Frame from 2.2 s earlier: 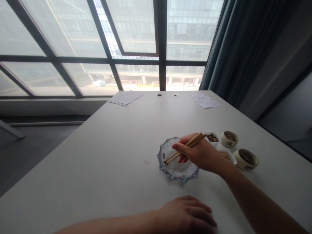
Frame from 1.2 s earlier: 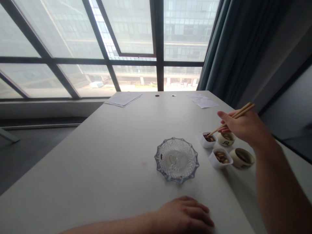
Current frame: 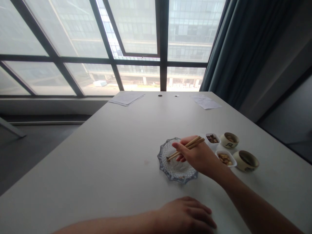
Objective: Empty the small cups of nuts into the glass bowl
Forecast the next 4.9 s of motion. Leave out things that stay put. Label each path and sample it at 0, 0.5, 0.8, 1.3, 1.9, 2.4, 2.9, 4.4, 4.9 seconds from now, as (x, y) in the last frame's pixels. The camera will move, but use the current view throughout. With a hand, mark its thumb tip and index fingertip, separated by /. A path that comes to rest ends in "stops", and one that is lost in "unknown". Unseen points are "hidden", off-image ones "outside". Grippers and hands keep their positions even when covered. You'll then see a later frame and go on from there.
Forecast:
pair of wooden chopsticks: (186, 148) (239, 122) (235, 123) (219, 127) (196, 160) (190, 158) (190, 157) (190, 157) (196, 154)
left hand: outside outside outside outside outside outside outside/(213, 222) (190, 218)/(198, 181) (201, 217)/(210, 179)
right hand: (171, 144)/(180, 156) (221, 112)/(222, 123) (220, 117)/(225, 125) (202, 121)/(201, 126) (192, 165)/(187, 156) (194, 187)/(187, 154) (209, 216)/(209, 181) unknown

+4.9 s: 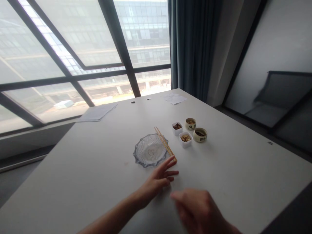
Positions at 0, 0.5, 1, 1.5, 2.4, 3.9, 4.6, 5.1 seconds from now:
pair of wooden chopsticks: (165, 144) (169, 146) (172, 156) (198, 137) (209, 118) (192, 144) (196, 141) (196, 139)
small translucent plastic cup: (177, 129) (177, 129) (177, 129) (177, 129) (174, 128) (148, 143) (144, 140) (149, 139)
left hand: (169, 185)/(174, 157) (179, 177)/(184, 158) (186, 196)/(192, 192) (193, 211)/(204, 208) (176, 126)/(173, 124) (149, 149)/(150, 136) (142, 143)/(151, 138) (148, 143)/(151, 132)
right hand: (174, 207)/(169, 211) (189, 154)/(180, 142) (177, 165)/(168, 161) (208, 141)/(198, 141) (231, 117)/(220, 120) (204, 137)/(191, 143) (210, 131)/(197, 139) (212, 130)/(199, 137)

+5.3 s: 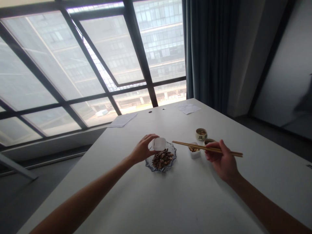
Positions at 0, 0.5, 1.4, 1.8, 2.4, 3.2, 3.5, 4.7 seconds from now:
pair of wooden chopsticks: (207, 148) (202, 154) (211, 153) (221, 146) (234, 136) stops
small translucent plastic cup: (159, 144) (170, 148) (162, 148) (164, 135) (174, 135) (187, 135) stops
small translucent plastic cup: (194, 150) (194, 150) (194, 150) (194, 150) (194, 150) (186, 143) (162, 142) (190, 145)
left hand: (159, 150)/(159, 138) (167, 153)/(170, 141) (160, 150)/(167, 151) (164, 140)/(165, 131) unknown
right hand: (220, 140)/(207, 146) (209, 147)/(199, 153) (219, 147)/(205, 152) (233, 139)/(216, 143) (248, 129)/(230, 133) (248, 129)/(231, 132) (248, 129)/(231, 133) (245, 129)/(230, 133)

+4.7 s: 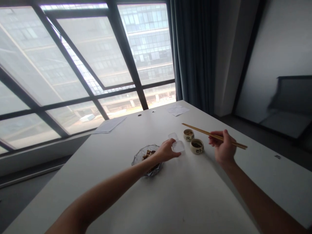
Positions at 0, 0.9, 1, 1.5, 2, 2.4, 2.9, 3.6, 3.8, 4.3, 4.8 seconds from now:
pair of wooden chopsticks: (214, 136) (217, 133) (217, 133) (218, 133) (221, 131) (218, 131) (195, 148) (192, 151) (190, 152) (169, 171) (168, 169)
wide beige ceramic cup with black character: (197, 147) (197, 147) (197, 147) (197, 147) (197, 146) (193, 141) (152, 148) (143, 156) (142, 151) (146, 156) (147, 154)
left hand: (177, 148)/(176, 143) (174, 135)/(173, 132) (175, 136)/(174, 133) (177, 137)/(176, 133) (197, 145)/(195, 141) (194, 145)/(193, 135) (156, 158)/(154, 142) (140, 156)/(152, 155) (140, 154)/(150, 148) (150, 163)/(149, 147) (150, 160)/(150, 147)
right hand: (224, 129)/(212, 133) (229, 127)/(215, 131) (229, 127)/(215, 131) (231, 126)/(217, 131) (234, 126)/(221, 129) (234, 126)/(219, 129) (206, 145)/(194, 145) (202, 144)/(190, 149) (197, 145)/(187, 149) (168, 173)/(160, 169) (164, 171)/(157, 169)

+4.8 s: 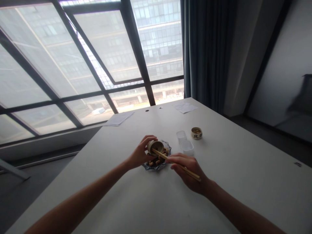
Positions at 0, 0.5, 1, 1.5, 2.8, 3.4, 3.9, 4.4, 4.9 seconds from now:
pair of wooden chopsticks: (176, 164) (203, 149) (208, 145) (239, 130) (238, 129) (238, 130) (237, 132) stops
wide beige ceramic cup with black character: (156, 148) (152, 146) (152, 141) hidden (204, 146) stops
small beige ceramic cup with black character: (196, 133) (196, 133) (196, 133) hidden (196, 132) (167, 121) (151, 144) (152, 140) (162, 131)
left hand: (158, 154)/(158, 141) (147, 146)/(160, 148) (152, 145)/(157, 137) unknown
right hand: (172, 166)/(165, 162) (205, 142)/(196, 145) (213, 137)/(204, 140) (252, 125)/(238, 128) (249, 126)/(238, 126) (247, 128)/(236, 127) (245, 129)/(234, 128) (245, 129)/(234, 128) (245, 126)/(234, 128)

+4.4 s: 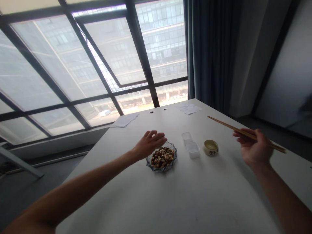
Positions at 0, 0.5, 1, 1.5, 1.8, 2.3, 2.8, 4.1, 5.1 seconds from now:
pair of wooden chopsticks: (245, 134) (244, 133) (243, 130) (244, 131) (230, 133) (197, 157) (187, 167) (241, 137) (242, 137)
small beige ceramic cup with black character: (158, 141) (169, 132) (200, 131) (200, 134) stops
left hand: (157, 145)/(166, 140) (172, 139)/(171, 123) (201, 129)/(199, 126) unknown
right hand: (254, 131)/(242, 130) (255, 128)/(242, 130) (256, 126)/(244, 129) (255, 126)/(244, 128) (244, 128)/(230, 130) (210, 154)/(198, 154) (197, 162)/(188, 166) (252, 130)/(240, 134) (252, 130)/(240, 134)

